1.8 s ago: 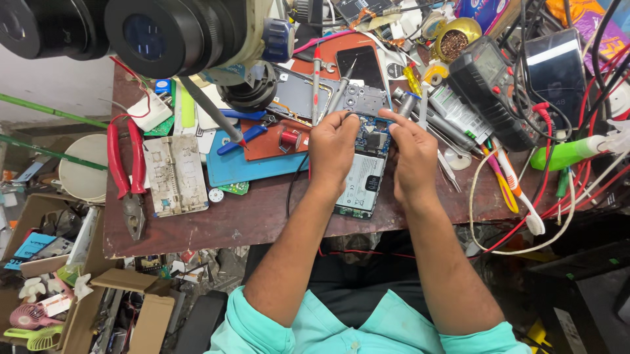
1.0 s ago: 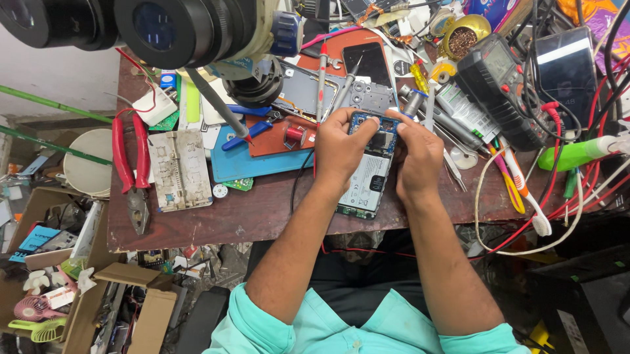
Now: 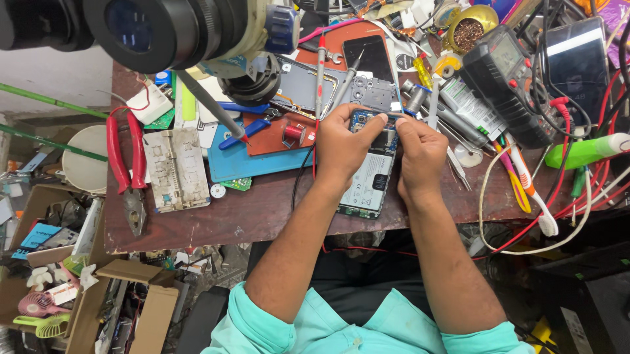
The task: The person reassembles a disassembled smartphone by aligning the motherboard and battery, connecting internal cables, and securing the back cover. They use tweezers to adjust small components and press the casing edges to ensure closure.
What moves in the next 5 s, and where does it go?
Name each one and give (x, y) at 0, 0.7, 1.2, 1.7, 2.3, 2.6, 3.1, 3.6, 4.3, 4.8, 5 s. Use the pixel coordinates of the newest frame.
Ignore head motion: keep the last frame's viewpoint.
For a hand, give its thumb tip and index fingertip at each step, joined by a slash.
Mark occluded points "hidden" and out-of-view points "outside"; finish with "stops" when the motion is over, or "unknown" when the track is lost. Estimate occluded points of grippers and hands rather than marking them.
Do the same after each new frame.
opened smartphone with exposed motherboard and battery: (369, 163) (344, 192) (341, 183) (335, 177) (332, 177) (334, 176) (332, 180) (334, 185) (339, 181) stops
left hand: (383, 117)/(376, 116) (335, 167)/(335, 126) (332, 161)/(329, 115) (326, 156)/(324, 117) (330, 161)/(325, 117) (332, 160)/(327, 117) (331, 163)/(323, 126) (333, 169)/(325, 131) (338, 165)/(330, 127) (340, 165)/(331, 129) (341, 168)/(332, 132)
right hand: (402, 120)/(391, 114) (365, 166)/(369, 140) (378, 155)/(367, 132) (360, 170)/(362, 128) (347, 167)/(358, 128) (354, 162)/(362, 124) (352, 172)/(362, 126) (345, 171)/(362, 127) (349, 167)/(364, 123) (367, 178)/(368, 126) (359, 174)/(368, 128)

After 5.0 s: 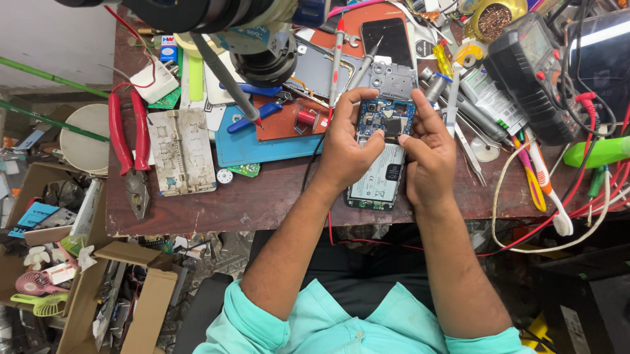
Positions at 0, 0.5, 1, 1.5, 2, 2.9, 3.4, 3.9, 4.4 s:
opened smartphone with exposed motherboard and battery: (379, 153) (375, 156) (383, 157) (386, 154) (390, 157) (392, 155) (396, 156) stops
left hand: (382, 134)/(375, 93) (378, 138)/(373, 98) (385, 137)/(380, 95) (389, 136)/(383, 93) (390, 136)/(386, 93) (393, 133)/(389, 90) (397, 133)/(393, 90) stops
right hand: (402, 140)/(413, 91) (393, 139)/(413, 95) (403, 146)/(448, 101) (412, 104)/(417, 101) (464, 98)/(460, 85) (426, 125)/(436, 101) (438, 96)/(447, 96) (435, 114)/(441, 103) (430, 92)/(440, 83)

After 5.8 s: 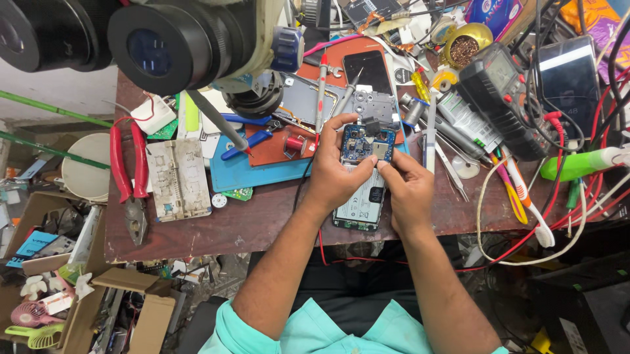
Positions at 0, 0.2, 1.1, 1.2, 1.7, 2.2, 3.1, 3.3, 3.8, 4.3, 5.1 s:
opened smartphone with exposed motherboard and battery: (363, 177) (364, 178) (372, 176) (373, 171) (384, 181) (377, 183) (372, 185) stops
left hand: (373, 159)/(355, 116) (373, 158)/(356, 118) (361, 159)/(349, 110) (362, 156)/(345, 108) (357, 170)/(374, 123) (357, 144)/(367, 134) (357, 141)/(364, 135) (358, 142)/(365, 135) (366, 152)/(366, 134) (371, 153)/(374, 135) (367, 150)/(370, 120)
right hand: (380, 163)/(377, 147) (378, 164)/(377, 147) (382, 161)/(386, 139) (384, 162)/(388, 139) (386, 157)/(386, 142) (379, 156)/(374, 152) (392, 150)/(376, 150) (393, 153)/(376, 153) (403, 151)/(378, 156) (403, 150)/(386, 153) (389, 155)/(377, 150)

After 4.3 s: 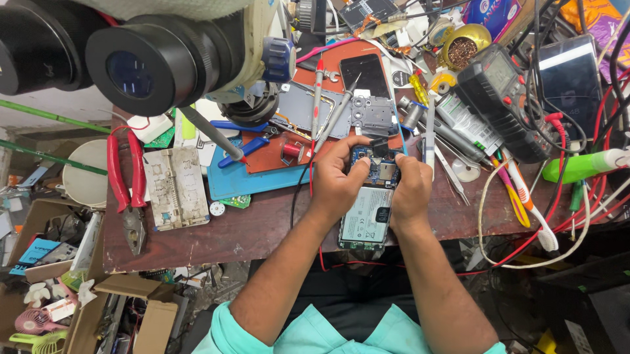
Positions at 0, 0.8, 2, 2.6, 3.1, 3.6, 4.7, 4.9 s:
opened smartphone with exposed motherboard and battery: (369, 196) (369, 195) (379, 189) (397, 196) (397, 191) (395, 192) (401, 198) (393, 196)
left hand: (368, 160)/(371, 142) (363, 157)/(367, 127) (358, 170)/(368, 133) (370, 201)/(388, 142) (379, 202)/(391, 139) (373, 199)/(391, 135) (379, 208)/(396, 144) (373, 203)/(392, 140)
right hand: (401, 156)/(383, 160) (386, 162)/(374, 157) (386, 168)/(384, 153) (401, 171)/(396, 148) (401, 171)/(398, 146) (398, 171)/(399, 154) (409, 176)/(396, 162) (399, 176)/(393, 159)

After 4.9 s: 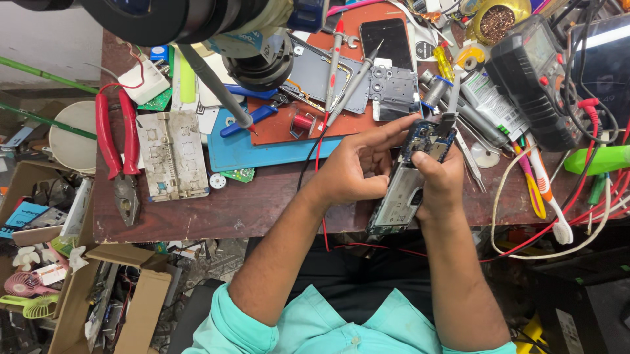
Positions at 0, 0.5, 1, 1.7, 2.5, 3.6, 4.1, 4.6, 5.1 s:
opened smartphone with exposed motherboard and battery: (411, 177) (408, 176) (406, 175) (410, 175) (408, 176) (411, 175) (413, 172) (452, 185) (448, 184)
left hand: (390, 183)/(416, 115) (389, 185)/(415, 115) (388, 176)/(416, 114) (386, 182)/(415, 114) (387, 175)/(415, 115) (394, 182)/(419, 115) (396, 193)/(405, 147) (412, 201)/(412, 191) (410, 194)/(403, 188)
right hand: (419, 156)/(412, 137) (416, 153)/(414, 131) (413, 153)/(415, 128) (416, 153)/(416, 130) (414, 153)/(416, 130) (419, 151)/(417, 128) (429, 148)/(429, 132) (454, 185)/(473, 172) (447, 182)/(469, 169)

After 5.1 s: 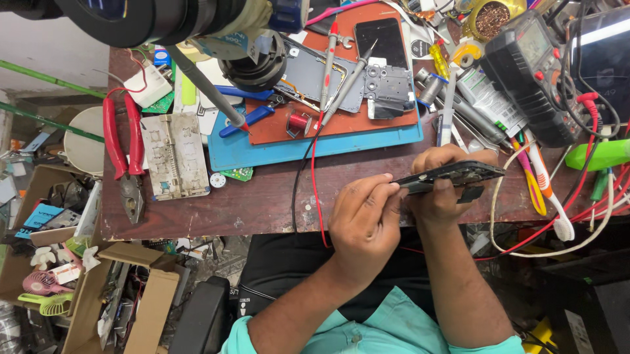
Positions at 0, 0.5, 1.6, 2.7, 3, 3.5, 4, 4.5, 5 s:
opened smartphone with exposed motherboard and battery: (439, 180) (442, 180) (443, 182) (445, 179) (444, 176) (443, 176) (443, 176) (442, 175) (442, 198)
left hand: (400, 191)/(393, 184) (398, 194)/(397, 185) (394, 200)/(400, 186) (401, 197)/(403, 184) (404, 197)/(404, 182) (405, 193)/(404, 182) (405, 195)/(404, 182) (402, 195)/(404, 182) (400, 217)/(391, 203)
right hand: (439, 178)/(462, 165) (442, 177)/(466, 165) (441, 180)/(465, 168) (439, 179)/(467, 164) (440, 176)/(467, 163) (438, 175)/(466, 162) (440, 174)/(467, 162) (439, 174)/(465, 160) (472, 172)/(466, 166)

